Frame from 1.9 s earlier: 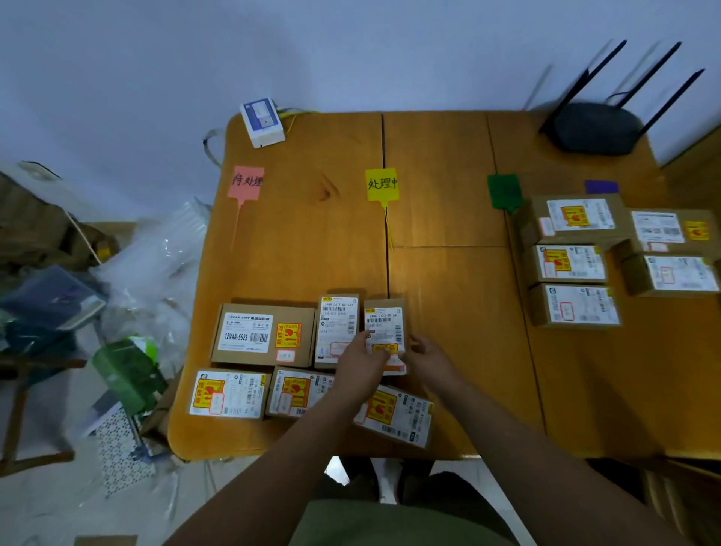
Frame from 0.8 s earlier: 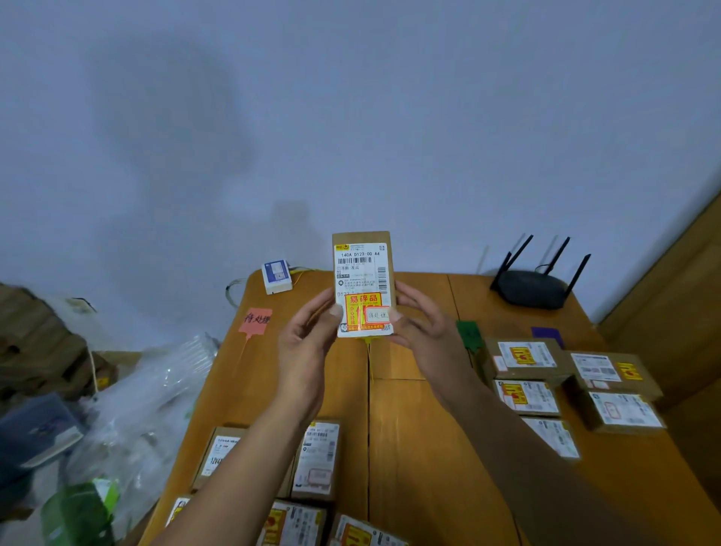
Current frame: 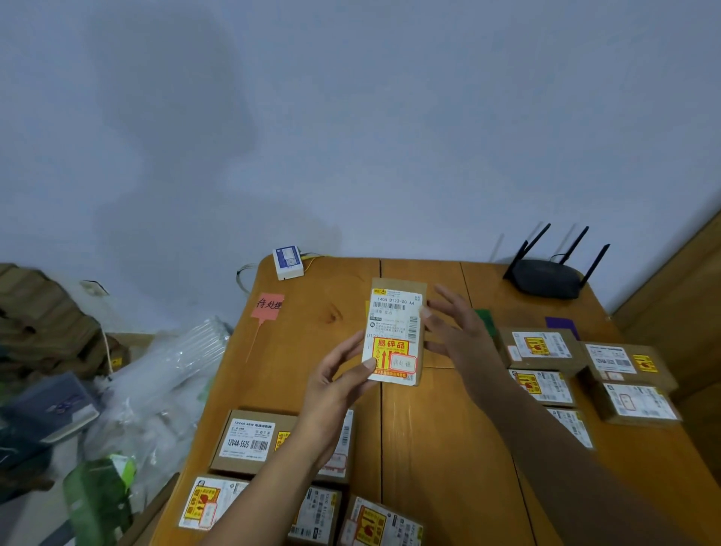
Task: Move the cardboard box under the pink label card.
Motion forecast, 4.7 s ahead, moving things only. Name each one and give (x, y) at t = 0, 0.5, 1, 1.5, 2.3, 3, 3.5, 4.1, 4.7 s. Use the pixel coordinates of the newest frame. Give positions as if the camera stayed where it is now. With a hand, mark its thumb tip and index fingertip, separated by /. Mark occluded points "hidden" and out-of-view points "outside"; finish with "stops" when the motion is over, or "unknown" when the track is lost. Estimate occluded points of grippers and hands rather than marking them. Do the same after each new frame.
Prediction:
small cardboard box with fragile sticker: (395, 332) (376, 351) (315, 347) (272, 333) (267, 337) stops
small cardboard box with white label: (339, 446) (339, 446) (339, 446) (339, 446) (339, 446) (334, 439) (340, 436) (372, 268) (395, 296)
left hand: (374, 368)/(366, 337) (350, 382)/(347, 358) (288, 381)/(280, 372) (253, 348)/(256, 350) (252, 349)/(238, 344) (330, 449)/(320, 435) (324, 448)/(326, 437) (345, 306)/(336, 273) (372, 338)/(361, 299)
right hand: (422, 313)/(433, 285) (396, 329)/(398, 307) (332, 327)/(342, 310) (278, 332)/(294, 319) (278, 335)/(295, 329) (354, 425)/(367, 410) (351, 443)/(357, 428) (397, 304)/(405, 259) (419, 334)/(430, 285)

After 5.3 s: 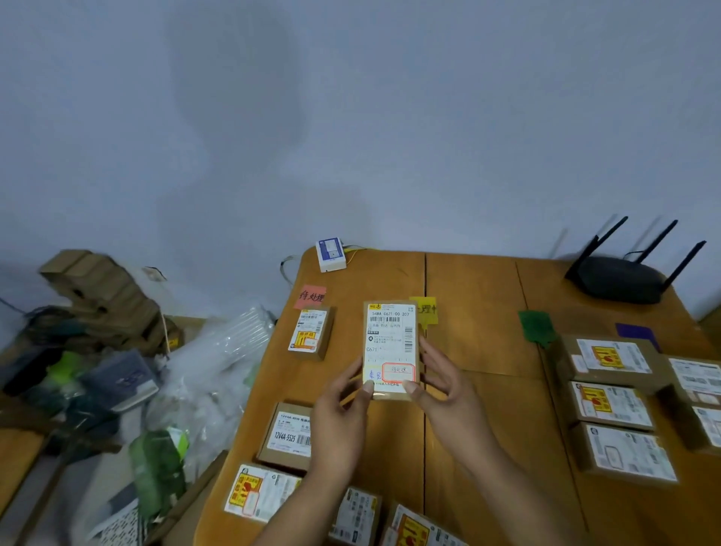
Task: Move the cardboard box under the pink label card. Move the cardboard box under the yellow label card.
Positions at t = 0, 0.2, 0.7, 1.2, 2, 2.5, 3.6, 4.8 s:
small cardboard box with white label: (391, 349) (369, 344) (348, 327) (341, 329) stops
wide flat cardboard adapter box: (293, 437) (293, 437) (293, 437) (293, 437) (306, 433) (323, 376) (551, 258) (500, 354)
left hand: (371, 383)/(363, 353) (346, 367)/(344, 349) (330, 350)/(329, 336) (326, 354)/(327, 335) (276, 403)/(275, 393) (291, 369)/(291, 350) (417, 271)/(407, 224) (449, 364)/(446, 349)
right hand: (405, 383)/(421, 336) (375, 375)/(391, 341) (352, 346)/(362, 329) (347, 346)/(358, 331) (359, 425)/(376, 417) (371, 378)/(389, 358) (641, 287)/(683, 237) (542, 360)/(545, 346)

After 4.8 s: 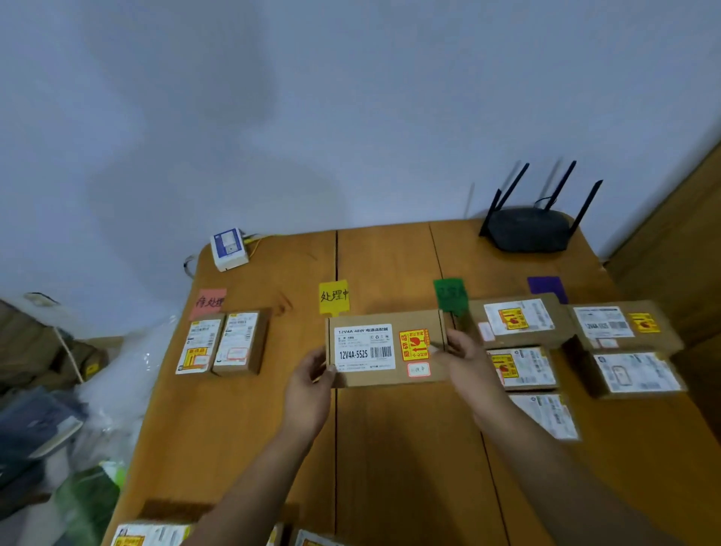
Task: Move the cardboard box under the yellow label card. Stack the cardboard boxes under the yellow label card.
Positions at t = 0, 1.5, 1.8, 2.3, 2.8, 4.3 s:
wide flat cardboard adapter box: (386, 348) (387, 326) stops
small cardboard box with fragile sticker: (317, 539) (317, 539) outside outside (348, 490) (337, 411)
left hand: (333, 369)/(332, 350) (306, 491)/(310, 463) outside/(304, 519) outside/(299, 528) (308, 541)/(308, 514) (304, 433)/(309, 424)
right hand: (428, 348)/(431, 332) (362, 478)/(374, 450) outside/(385, 536) outside (360, 480)/(366, 453) (351, 425)/(359, 393)

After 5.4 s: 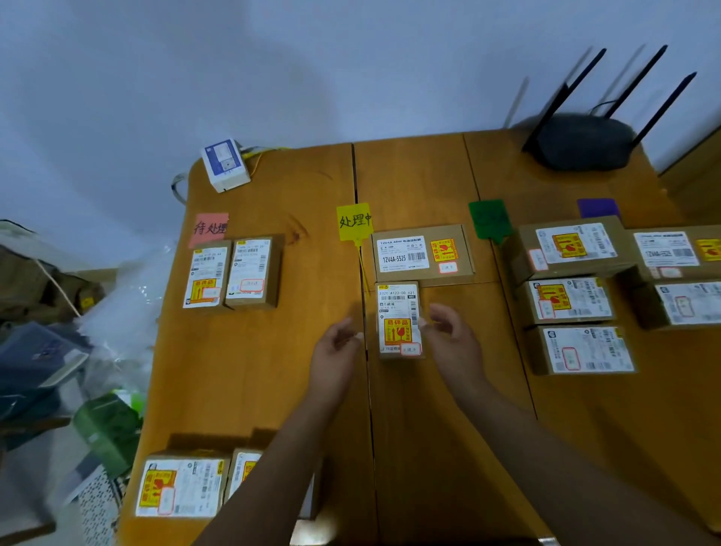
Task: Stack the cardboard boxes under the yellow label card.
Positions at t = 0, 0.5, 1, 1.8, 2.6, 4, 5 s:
small cardboard box with fragile sticker: (265, 482) (265, 482) (274, 486) (324, 366) (477, 324) (221, 399) (202, 344)
left hand: (358, 335)/(351, 321) (272, 421)/(271, 399) (266, 504)/(272, 436) (292, 353)/(284, 315) (413, 350)/(397, 279) (189, 441)/(191, 403) (171, 358)/(176, 338)
right hand: (423, 322)/(428, 307) (308, 421)/(314, 400) (305, 468)/(327, 438) (373, 352)/(355, 317) (530, 317)/(504, 268) (228, 401)/(239, 369) (198, 355)/(219, 341)

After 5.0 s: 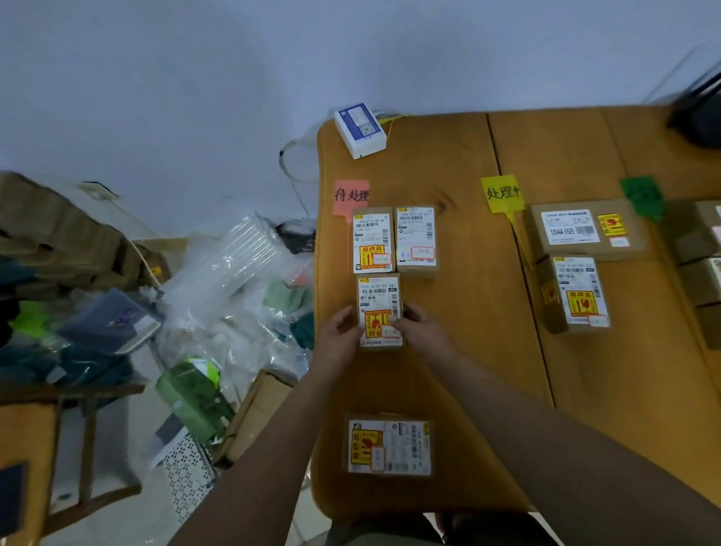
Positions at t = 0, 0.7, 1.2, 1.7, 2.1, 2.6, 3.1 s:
small cardboard box with fragile sticker: (389, 447) (405, 447) outside outside outside outside outside
left hand: (363, 323)/(354, 304) (367, 412)/(361, 406) (613, 345)/(571, 318) outside outside outside (689, 313)/(683, 297)
right hand: (392, 321)/(397, 308) (428, 429)/(433, 417) (719, 254)/outside outside outside outside (713, 300)/(702, 280)

